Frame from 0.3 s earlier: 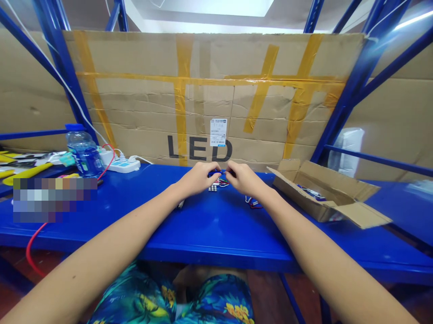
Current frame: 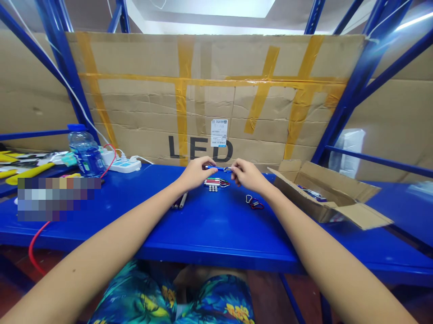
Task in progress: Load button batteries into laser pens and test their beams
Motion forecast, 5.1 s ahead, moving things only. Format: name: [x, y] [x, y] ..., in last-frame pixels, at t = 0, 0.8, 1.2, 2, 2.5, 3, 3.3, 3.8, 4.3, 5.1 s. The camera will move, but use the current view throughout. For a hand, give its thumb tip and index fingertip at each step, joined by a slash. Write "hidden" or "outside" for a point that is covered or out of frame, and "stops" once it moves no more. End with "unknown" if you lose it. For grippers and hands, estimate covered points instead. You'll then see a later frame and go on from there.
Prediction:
blue laser pen with keychain: [214, 167] [224, 174] [225, 176] [226, 183] [226, 182] [225, 182] [226, 182] [225, 182] [225, 182] [224, 178]
left hand: [217, 169]/[216, 167] [218, 171]/[226, 165] [203, 149]/[218, 158] [202, 149]/[220, 163] stops
right hand: [231, 168]/[233, 172] [224, 174]/[226, 180] [223, 180]/[231, 179] [227, 186]/[230, 186] [228, 183]/[231, 186] [228, 183]/[230, 187] [229, 181]/[232, 186] [227, 182]/[232, 187] [227, 182]/[230, 189] [220, 183]/[229, 188]

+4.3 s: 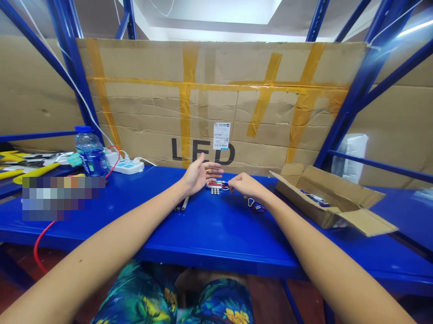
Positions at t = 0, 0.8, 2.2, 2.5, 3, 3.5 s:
right hand: [229, 185]/[232, 192] [222, 186]/[231, 191] stops

